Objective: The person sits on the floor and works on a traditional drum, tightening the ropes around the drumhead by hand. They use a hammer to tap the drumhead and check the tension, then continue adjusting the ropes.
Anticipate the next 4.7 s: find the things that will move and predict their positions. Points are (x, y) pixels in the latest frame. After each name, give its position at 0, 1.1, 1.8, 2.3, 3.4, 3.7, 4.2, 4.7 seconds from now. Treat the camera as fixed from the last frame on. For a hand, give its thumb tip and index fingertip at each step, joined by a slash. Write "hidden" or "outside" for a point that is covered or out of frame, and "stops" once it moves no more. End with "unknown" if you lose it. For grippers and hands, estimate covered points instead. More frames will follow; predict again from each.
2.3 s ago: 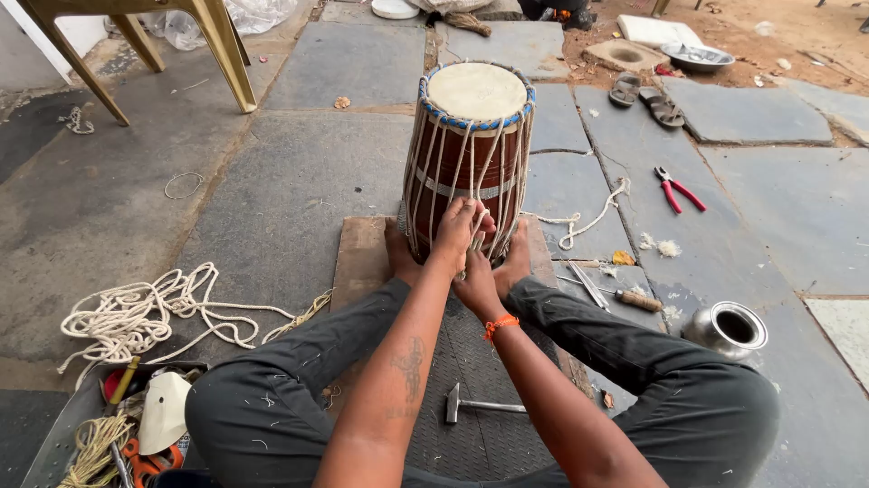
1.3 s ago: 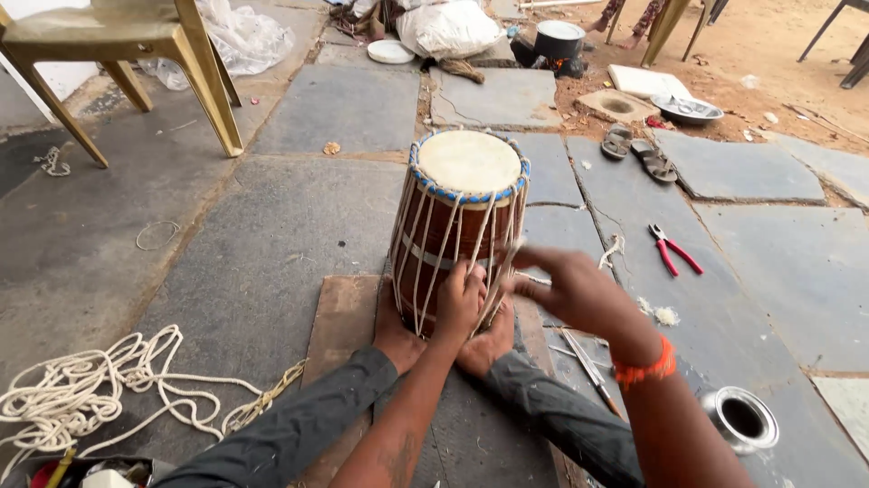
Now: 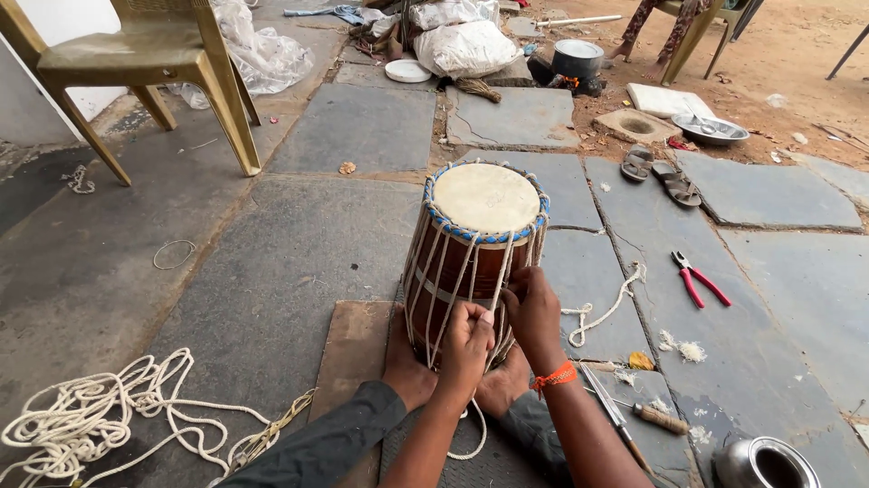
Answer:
wooden barrel drum with blue rim: (475, 258) (466, 313) (469, 316) (456, 310) (487, 280) stops
white drum lacing rope: (494, 305) (407, 415) (434, 415) (456, 455) (513, 410) (447, 453) (528, 411) (487, 385)
left hand: (488, 312)/(486, 315) (411, 358)/(398, 352) (408, 365)/(400, 359) outside (548, 483)/(532, 449) outside (527, 378)/(524, 388) (497, 377)/(500, 398)
right hand: (509, 290)/(523, 277) (485, 408)/(492, 395) (475, 408)/(487, 393) (481, 358)/(491, 359) (504, 439)/(510, 425) (491, 455)/(501, 448) outside (515, 337)/(498, 305)

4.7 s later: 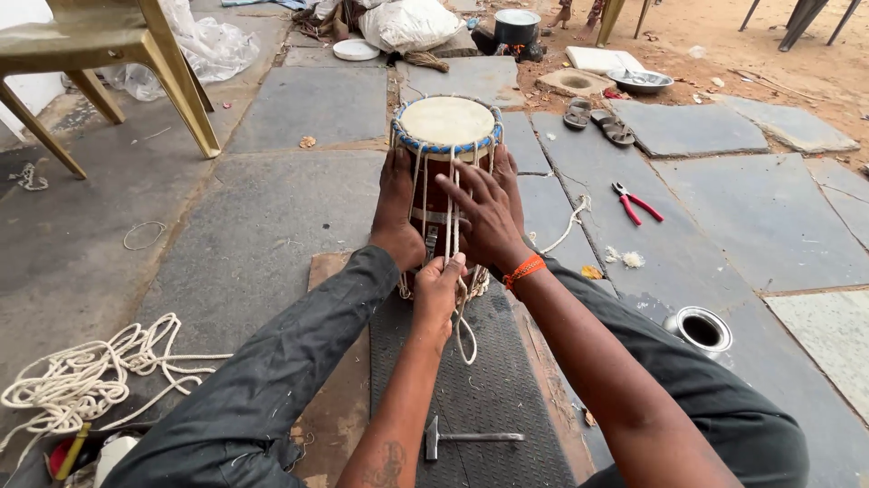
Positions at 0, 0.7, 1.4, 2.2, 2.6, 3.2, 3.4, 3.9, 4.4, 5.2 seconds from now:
white drum lacing rope: (454, 258) (480, 239) (478, 284) (427, 280) (411, 333) (466, 324) (452, 352) (463, 343) (477, 154) (471, 243)
left hand: (462, 256)/(465, 273) (467, 188)/(448, 180) (455, 207)/(467, 210) (422, 300)/(430, 308) (379, 387)/(394, 399) (449, 208)/(458, 219) (448, 177)/(466, 202) (458, 184)/(471, 200) (459, 200)/(467, 219) (459, 195)/(463, 216)
right hand: (470, 213)/(453, 182) (500, 171)/(485, 193) (486, 273)/(477, 302) (462, 232)/(465, 220) (458, 276)/(453, 292) (452, 437)/(452, 429) (437, 461)/(458, 452) (445, 462)/(473, 479) (483, 86)/(482, 105) (432, 259)/(433, 264)

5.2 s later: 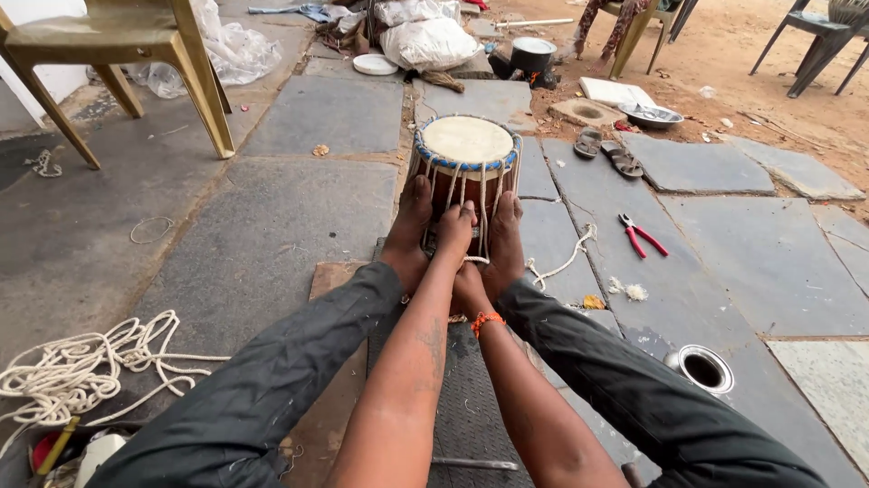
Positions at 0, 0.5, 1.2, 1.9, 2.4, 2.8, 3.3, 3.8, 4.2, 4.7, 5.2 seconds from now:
white drum lacing rope: (478, 251) (486, 263) (481, 272) (475, 372) (472, 360) (442, 310) (385, 294) (446, 356) (442, 337) (483, 309) (457, 275)
left hand: (471, 203)/(472, 224) (478, 217)/(483, 238) (477, 240)/(481, 262) (462, 248)/(472, 267) (421, 259)/(464, 255) (412, 229)/(447, 227) (343, 307)/(369, 313) (463, 479)/(447, 448) (463, 474)/(448, 436) (492, 276)/(492, 288) (458, 298)/(466, 311)
right hand: (438, 264)/(439, 268) (448, 281)/(448, 281) (451, 299)/(452, 298) (459, 487)/outside outside/(487, 479) (490, 145)/(503, 103) (494, 200)/(512, 189) (460, 214)/(464, 210) (447, 214)/(455, 212) (478, 396)/(490, 387) (481, 203)/(476, 173)

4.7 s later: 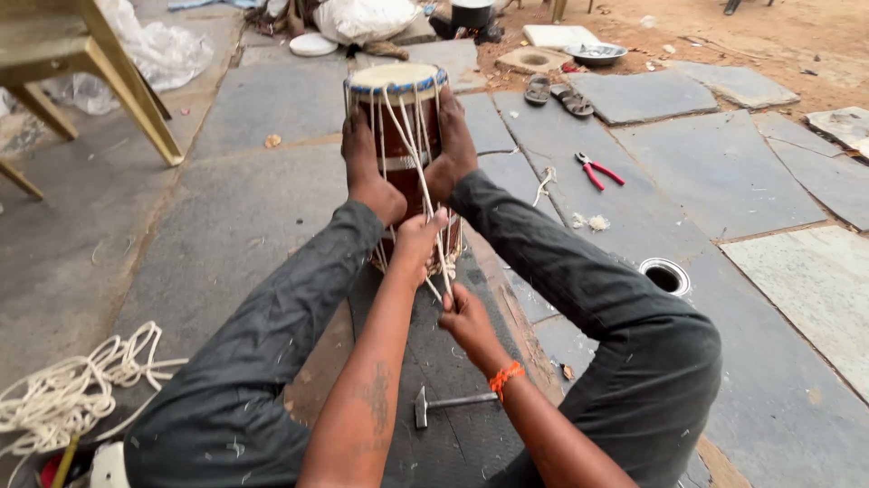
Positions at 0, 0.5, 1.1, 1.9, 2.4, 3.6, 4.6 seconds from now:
white drum lacing rope: (434, 237) (402, 208) (406, 180) (438, 236) (399, 281) (396, 270) (417, 243)
left hand: (437, 204)/(441, 217) (407, 228)/(417, 241) (401, 201)/(416, 203) (413, 158)/(428, 158) (375, 333)/(397, 340) (379, 325)/(386, 328) (395, 206)/(407, 216)
right hand: (444, 318)/(453, 307) (415, 135)/(403, 105) (444, 84)/(436, 116) (446, 273)/(446, 290) (432, 195)/(436, 185) (434, 233)/(436, 254) (430, 281)/(441, 302)

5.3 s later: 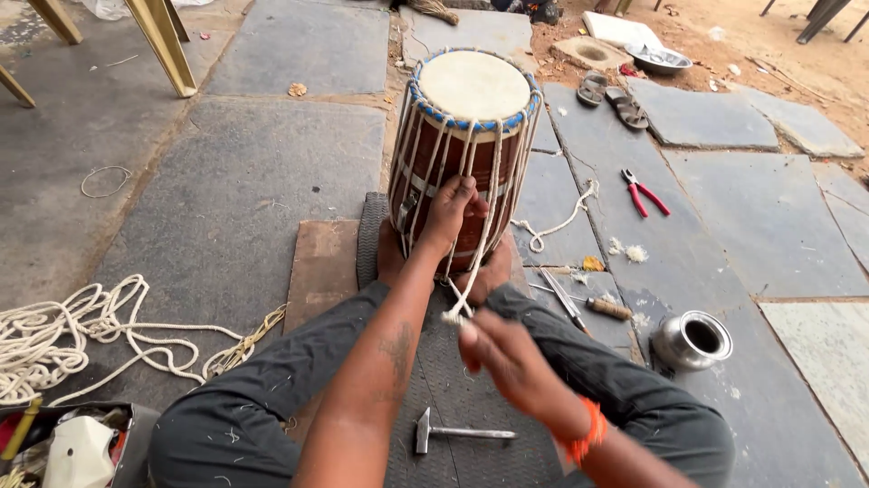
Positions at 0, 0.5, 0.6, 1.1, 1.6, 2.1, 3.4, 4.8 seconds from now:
wooden barrel drum with blue rim: (459, 160) (459, 160) (459, 160) (459, 160) (459, 160) (459, 160) (487, 168) hidden
white drum lacing rope: (463, 291) (489, 153) (490, 178) (484, 203) (479, 185) (481, 215) (465, 329) (505, 309)
left hand: (467, 184)/(472, 201) (474, 187)/(475, 200) (473, 187)/(475, 196) (466, 192)/(465, 195) (466, 185)/(470, 193) (478, 226)/(473, 210) (480, 164)/(510, 125) unknown
right hand: (469, 335)/(474, 357) (517, 158)/(533, 151) (492, 211)/(499, 196) (435, 242)/(436, 237) (436, 250)/(438, 246) (445, 280)/(449, 270) (482, 416)/(476, 389) (523, 309)/(537, 304)

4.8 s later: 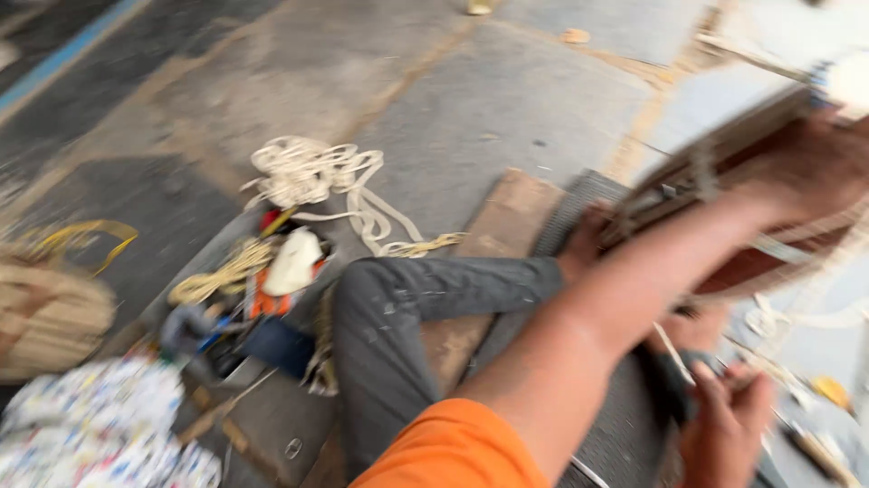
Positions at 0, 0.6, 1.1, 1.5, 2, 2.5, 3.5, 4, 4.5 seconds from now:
wooden barrel drum with blue rim: hidden (773, 237) (773, 237) (773, 237) (773, 237) (773, 237) hidden hidden (800, 212)
white drum lacing rope: (679, 355) (643, 327) (619, 351) (715, 406) (635, 446) (624, 410) (633, 309) (622, 330) (646, 329)
right hand: (703, 369)/(726, 375) (671, 361)/(686, 358) (714, 306)/(737, 300) (634, 486)/outside outside (685, 438)/(695, 415) (674, 294)/(688, 294) (614, 353)/(609, 361) (594, 401)/(605, 399)

